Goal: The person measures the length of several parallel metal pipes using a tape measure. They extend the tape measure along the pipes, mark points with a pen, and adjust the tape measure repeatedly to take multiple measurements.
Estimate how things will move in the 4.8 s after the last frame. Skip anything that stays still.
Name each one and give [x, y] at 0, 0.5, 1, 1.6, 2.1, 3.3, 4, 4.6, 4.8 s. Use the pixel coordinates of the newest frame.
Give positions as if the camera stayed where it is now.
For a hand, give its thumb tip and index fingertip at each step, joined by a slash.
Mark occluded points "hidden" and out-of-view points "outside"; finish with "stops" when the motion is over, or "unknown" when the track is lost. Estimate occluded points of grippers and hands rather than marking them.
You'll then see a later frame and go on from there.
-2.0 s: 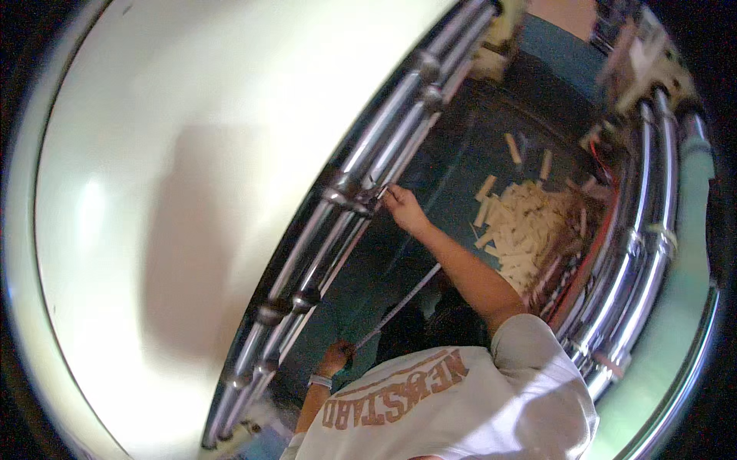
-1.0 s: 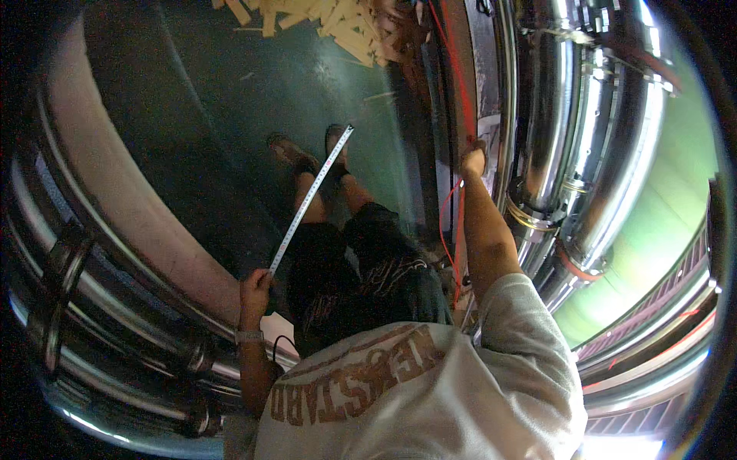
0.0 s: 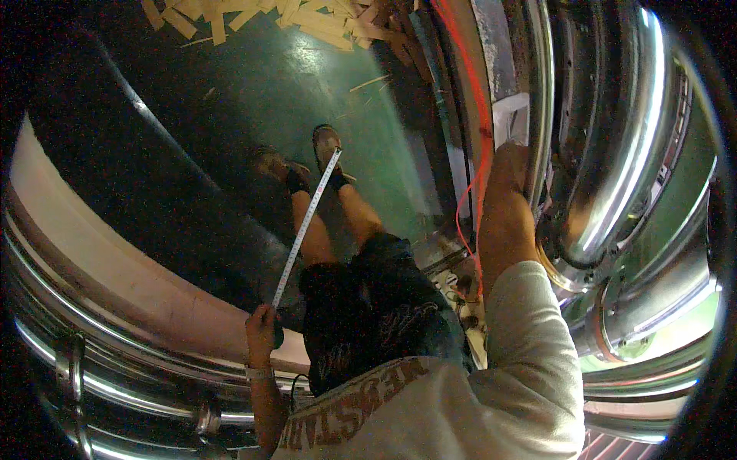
green tape measure: [274, 330] [246, 322] [230, 285] [269, 352] [523, 334] [413, 169] [479, 149] [576, 345] [586, 353]
silver L-shaped hex key: hidden [426, 193] [466, 289] [486, 257] [500, 258] [500, 269] [497, 266] [484, 246] [490, 270]
left hand: [272, 312]/[274, 310] [251, 297]/[251, 292] [264, 270]/[255, 264] [299, 335]/[288, 332] [496, 268]/[460, 238] [421, 189]/[401, 160] [464, 175]/[447, 144] [537, 281]/[522, 271] [568, 309]/[553, 309]
right hand: [515, 151]/[515, 154] [425, 203]/[426, 205] [469, 289]/[462, 287] [492, 258]/[490, 257] [501, 263]/[502, 259] [491, 273]/[499, 276] [498, 265]/[500, 264] [486, 243]/[482, 239] [490, 272]/[486, 268]

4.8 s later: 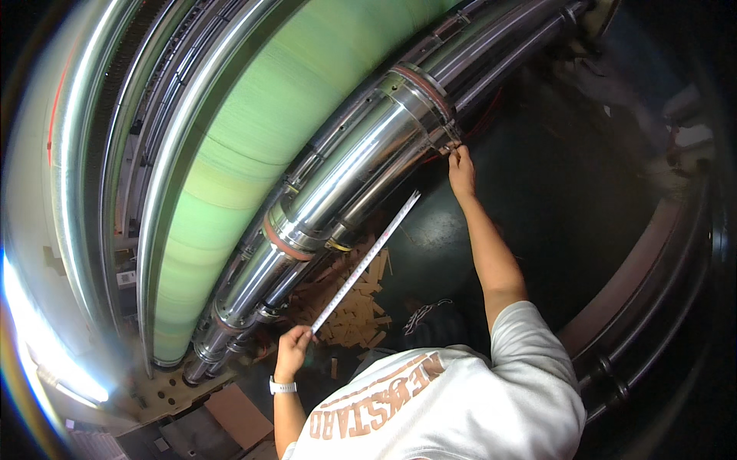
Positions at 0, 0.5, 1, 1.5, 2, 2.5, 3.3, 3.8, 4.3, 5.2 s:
green tape measure: [303, 346] [343, 264] [345, 265] [328, 289] [312, 297] [338, 268] [347, 254] [346, 249] [344, 243] [340, 249]
silver L-shaped hex key: [453, 148] [464, 146] [468, 155] [457, 157] [466, 146] [515, 97] [546, 72] [551, 65] [549, 54] [550, 51]
left hand: [311, 331]/[315, 334] [347, 247]/[347, 244] [349, 248]/[350, 247] [332, 267]/[332, 267] [319, 275]/[320, 278] [332, 254]/[335, 255] [331, 250]/[332, 252] [328, 247]/[329, 246] [322, 249]/[322, 240] [319, 251]/[317, 242]
right hand: [453, 152]/[454, 153] [462, 148]/[462, 162] [465, 137]/[462, 150] [461, 136]/[457, 150] [473, 124]/[463, 137] [516, 71]/[511, 91] [544, 45]/[535, 62] [545, 35]/[536, 52] [547, 28]/[539, 46] [549, 27]/[541, 47]

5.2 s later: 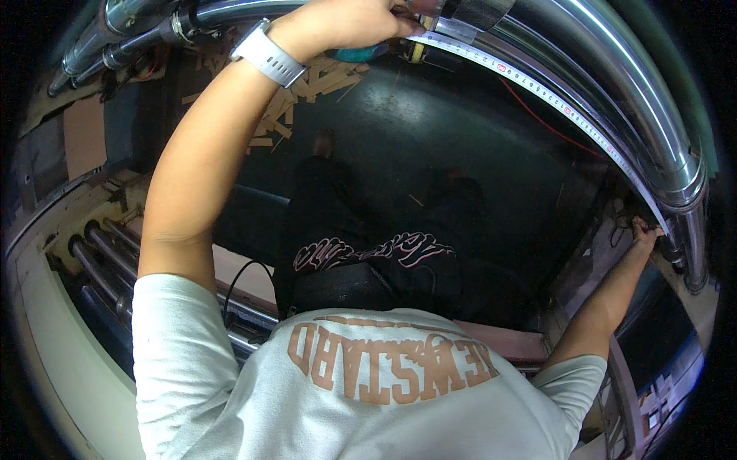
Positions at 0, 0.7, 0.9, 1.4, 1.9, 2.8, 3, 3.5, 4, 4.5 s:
green tape measure: [359, 52] [361, 48] [362, 48] [356, 53] [366, 53] [368, 48] [362, 53] [359, 50] [368, 46] [383, 39]
silver L-shaped hex key: [645, 227] [643, 228] [643, 229] [644, 229] [645, 228] [647, 234] [655, 235] [677, 254] [678, 252] [648, 234]
left hand: [418, 29]/[426, 18] [418, 25]/[424, 16] [421, 26]/[427, 16] [418, 29]/[422, 19] [423, 31]/[412, 20] [421, 24]/[405, 15] [420, 26]/[405, 18] [422, 19]/[413, 11] [418, 16]/[405, 10] [432, 10]/[418, 7]
right hand: [663, 230]/[646, 218] [662, 232]/[647, 218] [663, 229]/[649, 214] [664, 232]/[650, 215] [667, 229]/[653, 211] [663, 235]/[649, 224] [669, 236]/[660, 227] [674, 238]/[670, 237] [671, 239]/[671, 239] [666, 229]/[658, 218]

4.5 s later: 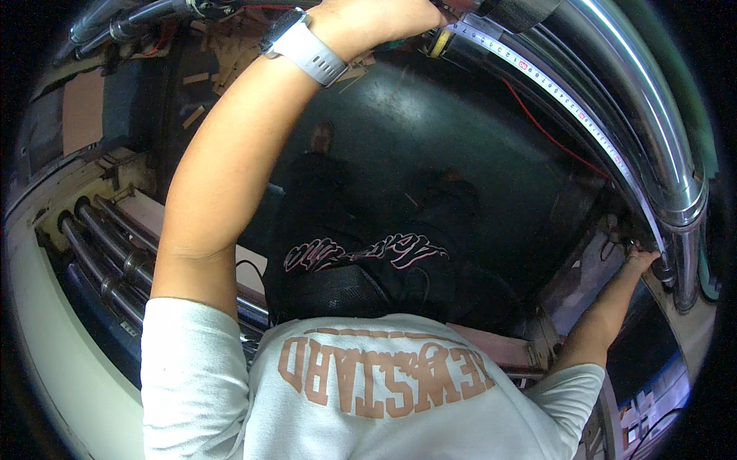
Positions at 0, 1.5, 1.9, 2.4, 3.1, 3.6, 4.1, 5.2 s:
green tape measure: [389, 41] [387, 39] [382, 39] [380, 38] [350, 15] [252, 131] [265, 167] [306, 201]
silver L-shaped hex key: [639, 250] [638, 249] [640, 244] [640, 241] [639, 243] [636, 200] [638, 200] [632, 197]
small steel shaft collar: [664, 264] [667, 264] [669, 260] [669, 258] [658, 210] stops
left hand: [445, 15]/[429, 10] [439, 12]/[421, 5] [434, 11]/[420, 4] [434, 13]/[421, 4] [395, 25]/[379, 11] [310, 118]/[263, 126] [323, 150]/[275, 158] [360, 187]/[325, 181]
right hand: [658, 247]/[651, 236] [664, 251]/[646, 244] [665, 248]/[646, 241] [662, 245]/[645, 236] [639, 244]/[639, 238] [637, 209]/[634, 208] [643, 206]/[645, 207] [637, 204]/[636, 207]

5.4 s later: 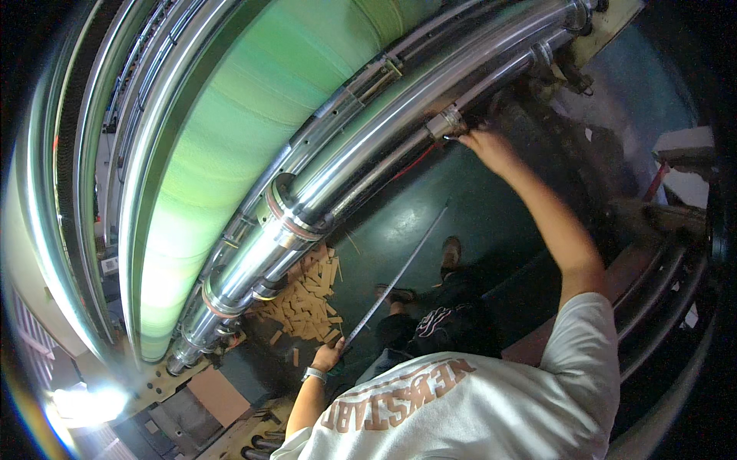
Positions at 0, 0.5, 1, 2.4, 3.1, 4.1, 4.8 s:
green tape measure: [330, 361] [326, 356] [320, 347] [317, 346] [297, 330] hidden hidden
silver L-shaped hex key: [454, 137] [459, 144] [462, 138] [461, 134] [290, 230] [268, 226] [279, 236]
left hand: [343, 340]/[339, 344] [338, 339]/[332, 346] [336, 348]/[330, 327] [325, 339]/[317, 327] [290, 309]/[292, 302] outside outside
right hand: [459, 139]/[469, 144] [455, 148]/[442, 160] [461, 143]/[444, 145] [456, 140]/[443, 142] [289, 226]/[288, 243] [271, 219]/[267, 220] [273, 223]/[270, 232]

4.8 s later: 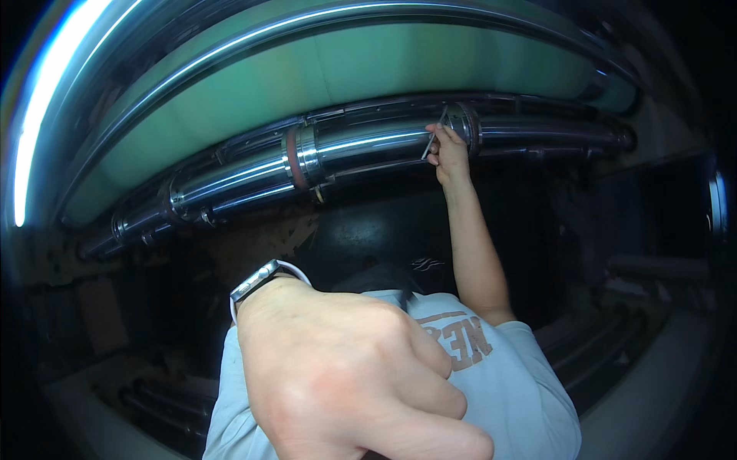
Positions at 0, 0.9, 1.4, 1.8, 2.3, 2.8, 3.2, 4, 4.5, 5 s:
green tape measure: hidden hidden [385, 236] [366, 203] [361, 215] [390, 198] [461, 171] [454, 178] [430, 166] [404, 167]
silver L-shaped hex key: [433, 137] [421, 119] [433, 127] [411, 114] [436, 115] [479, 157] [541, 182] [528, 158] [467, 144] [392, 134]
dark pen: hidden hidden hidden hidden hidden hidden hidden [513, 170] [498, 161] [450, 116]
left hand: [412, 450]/[385, 433] [458, 411]/outside [399, 186]/[419, 154] [361, 162]/[375, 151] [350, 171]/[370, 157] [384, 152]/[403, 138] [448, 136]/[467, 125] [431, 150]/[445, 133] [401, 131]/[421, 114] [384, 134]/[394, 113]
right hand: [438, 125]/[427, 129] [441, 109]/[430, 112] [442, 118]/[430, 124] [436, 105]/[422, 108] [443, 109]/[425, 116] [489, 166]/[485, 182] [536, 188]/[531, 199] [511, 176]/[506, 165] [489, 166]/[489, 158] [455, 117]/[449, 106]

